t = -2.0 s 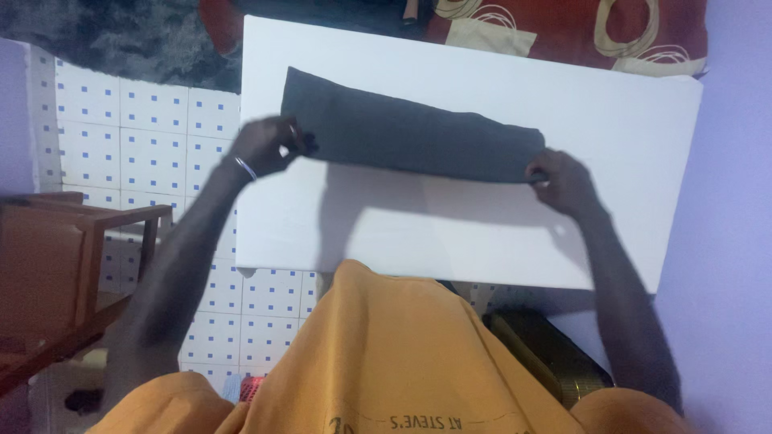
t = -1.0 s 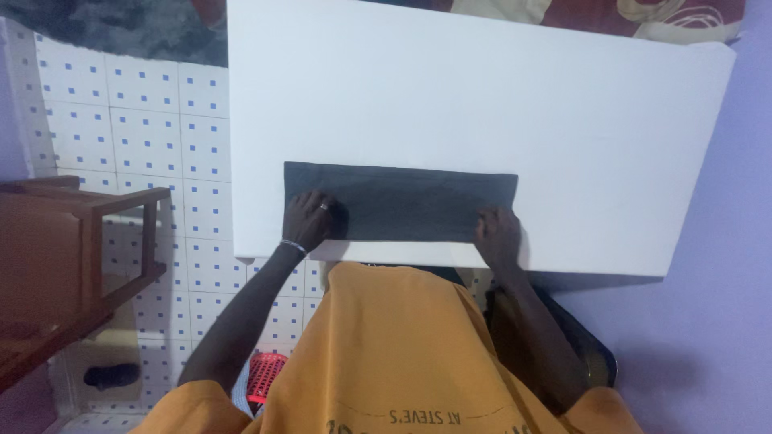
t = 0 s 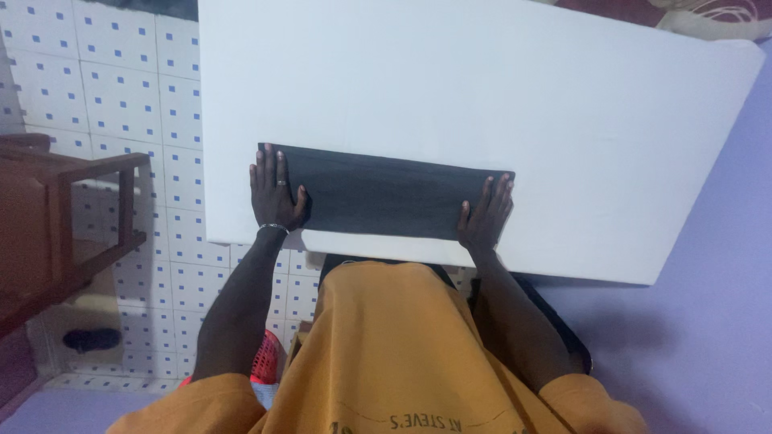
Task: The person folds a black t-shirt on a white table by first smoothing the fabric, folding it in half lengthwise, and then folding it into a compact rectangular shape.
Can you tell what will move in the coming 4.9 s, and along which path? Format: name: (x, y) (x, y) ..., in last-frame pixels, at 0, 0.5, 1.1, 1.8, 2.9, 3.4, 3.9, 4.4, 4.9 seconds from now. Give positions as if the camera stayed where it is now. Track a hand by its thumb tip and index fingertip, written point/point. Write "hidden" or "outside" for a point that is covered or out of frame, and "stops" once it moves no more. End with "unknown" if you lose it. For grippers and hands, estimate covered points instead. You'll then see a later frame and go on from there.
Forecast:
black t-shirt: (386, 195) (386, 195) (386, 195) (436, 217) (439, 222) (440, 227) (452, 223) (446, 221) (430, 220)
left hand: (299, 186)/(276, 152) (313, 192)/(289, 157) (339, 254)/(324, 224) (331, 231)/(318, 229) (340, 207)/(332, 207) (340, 215)/(346, 209) (377, 221)/(376, 202) (397, 224)/(387, 189) (374, 212)/(378, 183)
right hand: (467, 201)/(493, 178) (472, 199)/(497, 180) (351, 258)/(344, 236) (361, 248)/(365, 218) (376, 226)/(383, 196) (379, 225)/(380, 192) (389, 203)/(376, 197) (395, 208)/(397, 194) (400, 204)/(408, 184)

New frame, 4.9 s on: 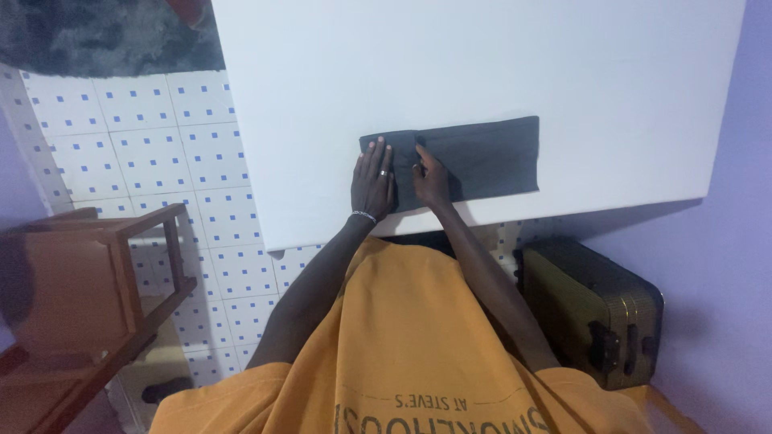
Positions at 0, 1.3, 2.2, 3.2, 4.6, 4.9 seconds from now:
left hand: (391, 175)/(388, 145) (408, 192)/(403, 152) (407, 205)/(415, 172) (384, 181)/(374, 149) (382, 204)/(370, 173) (371, 188)/(365, 172)
right hand: (415, 166)/(419, 145) (412, 209)/(429, 185) (395, 216)/(406, 189) (389, 180)/(397, 151) (389, 205)/(403, 177) (389, 199)/(406, 173)

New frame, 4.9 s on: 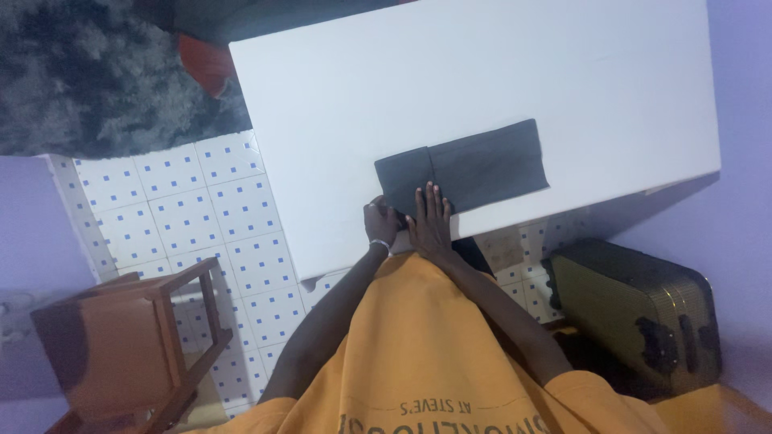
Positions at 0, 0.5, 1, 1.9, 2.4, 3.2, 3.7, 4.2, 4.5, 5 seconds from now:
black t-shirt: (462, 172) (464, 173) (465, 171) (458, 161) (449, 156) stops
left hand: (390, 209)/(382, 195) (398, 192)/(387, 194) (403, 188)/(397, 184) (442, 175)/(427, 167) (419, 181)/(416, 165) (427, 172)/(417, 144) (424, 172)/(408, 143) (421, 174)/(403, 143) (421, 172)/(403, 140) (425, 173)/(407, 146)
right hand: (408, 216)/(421, 189) (408, 204)/(422, 181) (412, 194)/(424, 175) (446, 157)/(422, 166) (439, 170)/(451, 160) (429, 173)/(430, 144) stops

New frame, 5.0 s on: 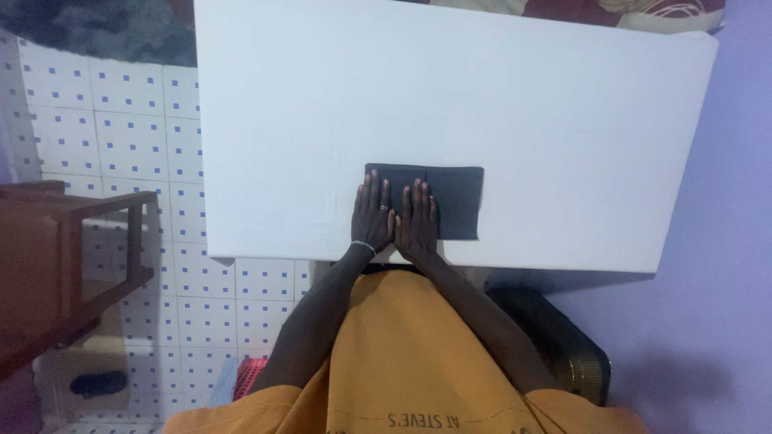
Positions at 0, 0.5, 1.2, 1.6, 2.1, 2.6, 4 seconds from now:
left hand: (393, 211)/(383, 179) (394, 240)/(390, 211) (385, 236)/(370, 210) (373, 204)/(360, 197) (381, 207)/(369, 207) (393, 219)/(378, 208) (419, 228)/(407, 227)
right hand: (397, 214)/(409, 187) (395, 242)/(404, 216) (402, 241)/(406, 216) (399, 229)/(410, 205) (394, 227)/(409, 202) (407, 214)/(402, 203) (444, 222)/(449, 206)

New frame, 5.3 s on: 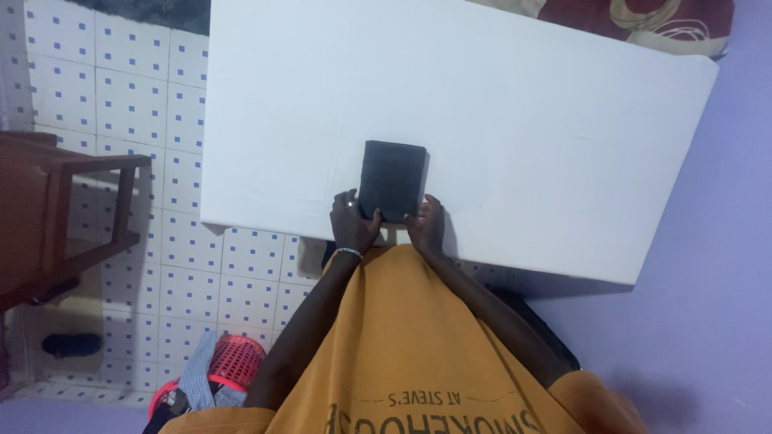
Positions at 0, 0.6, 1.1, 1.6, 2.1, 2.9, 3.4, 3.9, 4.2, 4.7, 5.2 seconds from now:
black t-shirt: (392, 181) (392, 171) (392, 171) (392, 171) (392, 171) (392, 171) (392, 171) (399, 177) (401, 177) (409, 175) (429, 199)
left hand: (377, 211)/(355, 189) (385, 184)/(384, 154) (380, 187)/(377, 153) (378, 189)/(376, 155) (380, 187)/(378, 151) (379, 203)/(373, 174) (380, 201)/(368, 171) (384, 194)/(376, 193) (393, 197)/(378, 183) (390, 194)/(385, 172) (395, 212)/(398, 188)
right hand: (405, 215)/(427, 193) (388, 185)/(396, 157) (383, 183)/(392, 154) (384, 187)/(394, 157) (387, 184)/(396, 153) (385, 205)/(394, 177) (391, 206)/(400, 179) (414, 206)/(426, 199) (413, 202)/(420, 196) (431, 196)/(415, 194) (451, 198)/(441, 183)

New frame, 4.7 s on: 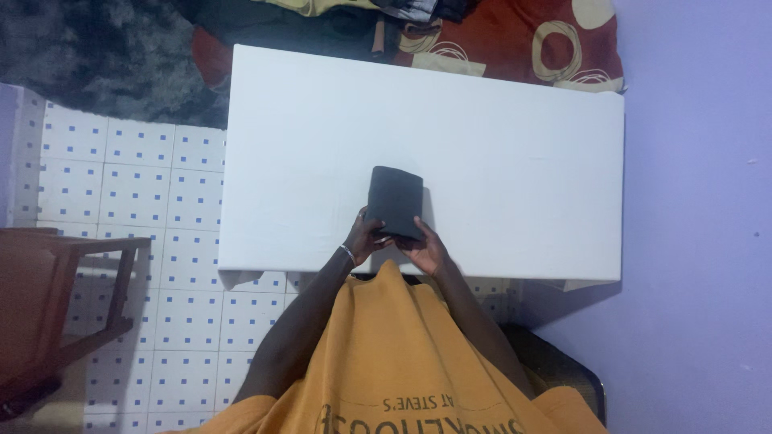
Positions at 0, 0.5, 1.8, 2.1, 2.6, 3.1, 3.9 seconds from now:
black t-shirt: (394, 203) (413, 216) (316, 394) outside outside outside outside
left hand: (381, 223)/(375, 207) (386, 234)/(387, 215) (281, 397)/(294, 370) outside/(270, 416) outside outside outside
right hand: (418, 220)/(404, 222) (433, 215)/(423, 205) (325, 410)/(336, 390) outside outside outside outside

